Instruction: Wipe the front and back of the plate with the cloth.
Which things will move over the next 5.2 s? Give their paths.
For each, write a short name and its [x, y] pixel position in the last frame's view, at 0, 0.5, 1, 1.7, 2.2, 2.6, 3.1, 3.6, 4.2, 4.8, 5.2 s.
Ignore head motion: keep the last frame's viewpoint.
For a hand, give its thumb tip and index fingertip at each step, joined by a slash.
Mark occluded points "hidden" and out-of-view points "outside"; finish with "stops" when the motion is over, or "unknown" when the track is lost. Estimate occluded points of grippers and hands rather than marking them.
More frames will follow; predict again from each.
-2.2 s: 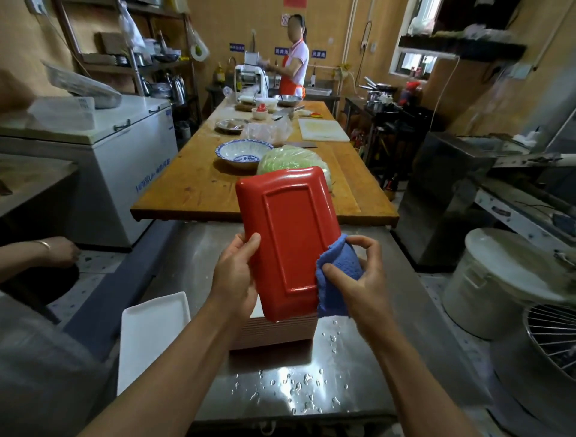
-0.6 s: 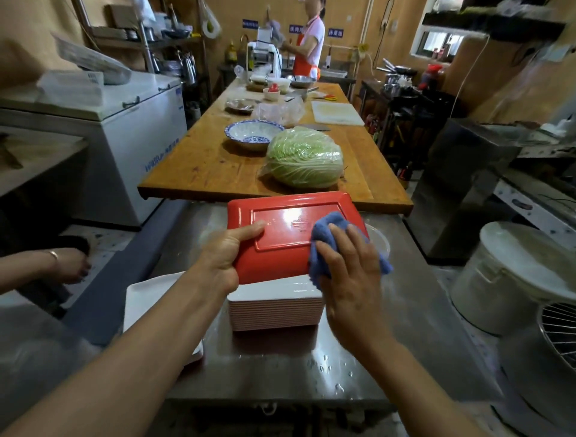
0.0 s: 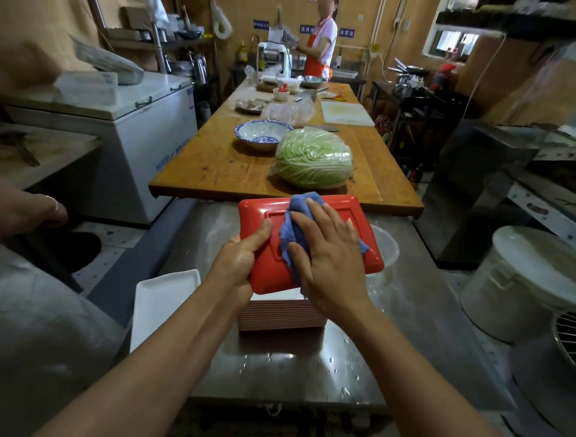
blue cloth: [299, 225] [324, 235] [300, 249] [233, 272] [246, 274] [273, 271] [254, 254] [272, 263] [309, 291] [249, 267] [249, 281]
red and white rectangular plate: [308, 241] [277, 240] [229, 245] [156, 299] [166, 323] [169, 317] [166, 313] stops
left hand: [273, 222]/[281, 225] [242, 219]/[249, 229] [182, 231]/[188, 235] [152, 324]/[149, 322] [162, 382]/[164, 367] [180, 385]/[175, 347] [251, 281]/[238, 265] [242, 292]/[241, 267] [240, 293]/[239, 269] [242, 287]/[242, 263] [237, 280]/[239, 260]
right hand: [291, 240]/[292, 212] [311, 256]/[317, 223] [307, 249]/[297, 224] [237, 274]/[228, 251] [249, 276]/[240, 255] [275, 271]/[271, 252] [255, 259]/[257, 243] [271, 273]/[267, 257] [309, 300]/[303, 293] [251, 266]/[243, 261] [254, 293]/[243, 277]

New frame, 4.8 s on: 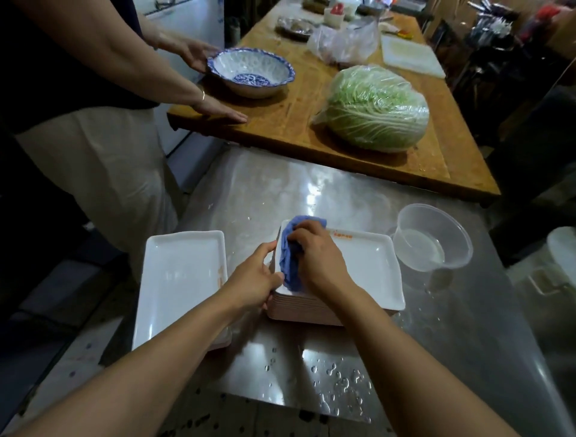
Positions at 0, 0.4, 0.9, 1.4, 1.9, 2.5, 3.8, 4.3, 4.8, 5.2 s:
blue cloth: [293, 248] [292, 266] [351, 294] [317, 252] [369, 297] [426, 305] [463, 187] [469, 198] [455, 285] [507, 295]
red and white rectangular plate: [342, 265] [342, 265] [342, 265] [342, 265] [342, 265] [338, 265] [401, 261] [391, 260] [418, 217] [424, 227]
left hand: [281, 273]/[283, 240] [277, 264]/[281, 236] [281, 266]/[281, 237] [282, 264]/[283, 235] [277, 269]/[283, 236] [341, 298]/[341, 280] [361, 219]/[371, 227] [359, 220]/[372, 229] [380, 188]/[398, 189] [398, 209]/[403, 204]
right hand: [296, 247]/[285, 239] [297, 284]/[284, 259] [358, 306]/[346, 289] [317, 271]/[312, 246] [377, 306]/[371, 287] [441, 313]/[433, 301] [488, 177]/[455, 158] [495, 175]/[499, 122] [452, 275]/[514, 222] [475, 277]/[551, 235]

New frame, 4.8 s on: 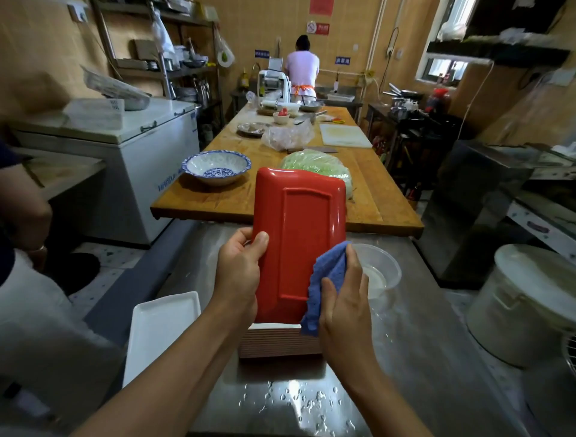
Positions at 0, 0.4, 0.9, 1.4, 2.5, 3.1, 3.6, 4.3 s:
blue cloth: [325, 281] [347, 279] [358, 280] [332, 252] [257, 266] [283, 248] [264, 293] [251, 312]
red and white rectangular plate: [297, 245] [302, 250] [298, 273] [297, 267] [277, 254] [233, 274] [174, 273] [155, 346]
left hand: [265, 232]/[272, 231] [277, 242]/[285, 239] [287, 256]/[288, 228] [276, 251]/[273, 232] [247, 242]/[252, 244] [199, 253]/[195, 251] [130, 257]/[125, 253] [150, 373]/[164, 376]
right hand: [322, 276]/[345, 239] [333, 273]/[354, 241] [343, 283]/[349, 248] [331, 249]/[327, 215] [251, 278]/[253, 237] [284, 245]/[288, 215] [265, 287]/[258, 270] [247, 311]/[243, 291]

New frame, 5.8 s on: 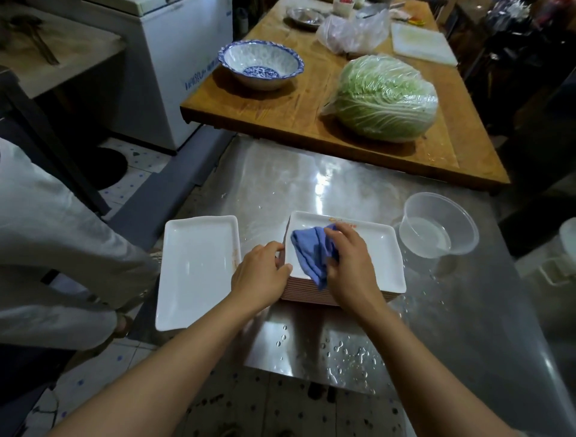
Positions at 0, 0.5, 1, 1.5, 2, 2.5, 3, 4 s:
blue cloth: [312, 252] [298, 245] [365, 237] [355, 281] [306, 268] [389, 280] [420, 288] [471, 171]
red and white rectangular plate: [347, 252] [347, 252] [347, 252] [347, 252] [347, 252] [347, 252] [349, 254] [419, 241]
left hand: [287, 258]/[283, 242] [287, 264]/[289, 231] [284, 265]/[286, 239] [282, 267]/[288, 238] [283, 268]/[289, 235] [283, 264]/[285, 237] [336, 276]/[343, 273] [361, 194]/[374, 203]
right hand: [329, 257]/[324, 235] [300, 258]/[297, 241] [361, 251]/[370, 225] [362, 297]/[360, 277] [321, 290]/[313, 274] [400, 292]/[395, 276] [448, 290]/[437, 282] [470, 207]/[479, 157]

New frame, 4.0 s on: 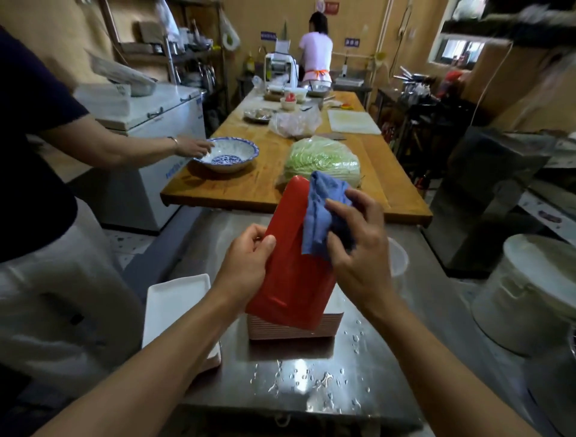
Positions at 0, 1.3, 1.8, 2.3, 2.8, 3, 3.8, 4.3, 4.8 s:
blue cloth: [324, 212] [351, 268] [382, 268] [345, 226] [356, 242] [342, 247] [301, 231] [317, 264] [261, 280]
red and white rectangular plate: [299, 255] [312, 221] [315, 247] [319, 251] [297, 235] [298, 233] [283, 243] [241, 256] [172, 293]
left hand: [272, 234]/[280, 239] [274, 211]/[284, 207] [298, 210]/[290, 180] [301, 236]/[298, 216] [277, 223]/[273, 222] [283, 224]/[277, 229] [261, 222]/[262, 227] [206, 234]/[203, 238] [180, 312]/[179, 306]
right hand: [329, 231]/[326, 204] [340, 257]/[356, 247] [368, 285]/[389, 259] [335, 242]/[343, 221] [354, 268]/[354, 247] [341, 273]/[336, 255] [298, 238]/[300, 213] [320, 253]/[316, 256] [258, 266]/[256, 262]

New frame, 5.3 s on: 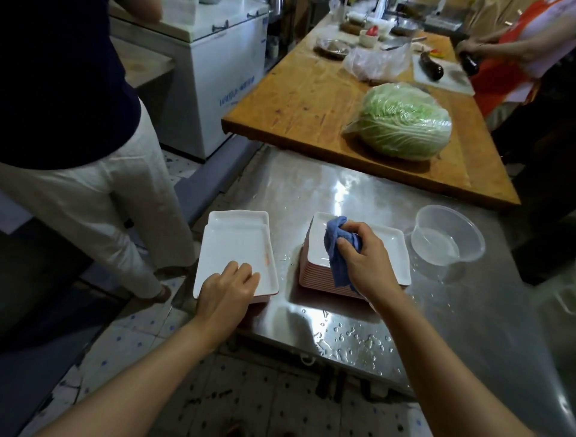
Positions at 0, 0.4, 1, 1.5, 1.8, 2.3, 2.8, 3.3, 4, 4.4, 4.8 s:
blue cloth: [337, 246] [356, 247] [340, 221] [320, 220] [320, 246] [366, 260] [379, 231] [325, 244] [386, 267] [421, 275] [432, 281]
left hand: [236, 299]/[245, 289] [252, 317]/[247, 285] [318, 244]/[308, 224] [312, 257]/[313, 230] [314, 259]/[314, 231] [308, 257]/[313, 230] [304, 259]/[312, 235] [305, 262]/[310, 235] [304, 254]/[311, 227] [363, 283]/[359, 263] [353, 267]/[358, 270]
right hand: [338, 235]/[336, 228] [356, 236]/[356, 227] [343, 218]/[339, 215] [324, 231]/[318, 223] [323, 256]/[316, 249] [370, 275]/[362, 265] [379, 233]/[380, 226] [329, 254]/[317, 247] [400, 276]/[389, 262] [439, 288]/[421, 280] [446, 297]/[426, 284]

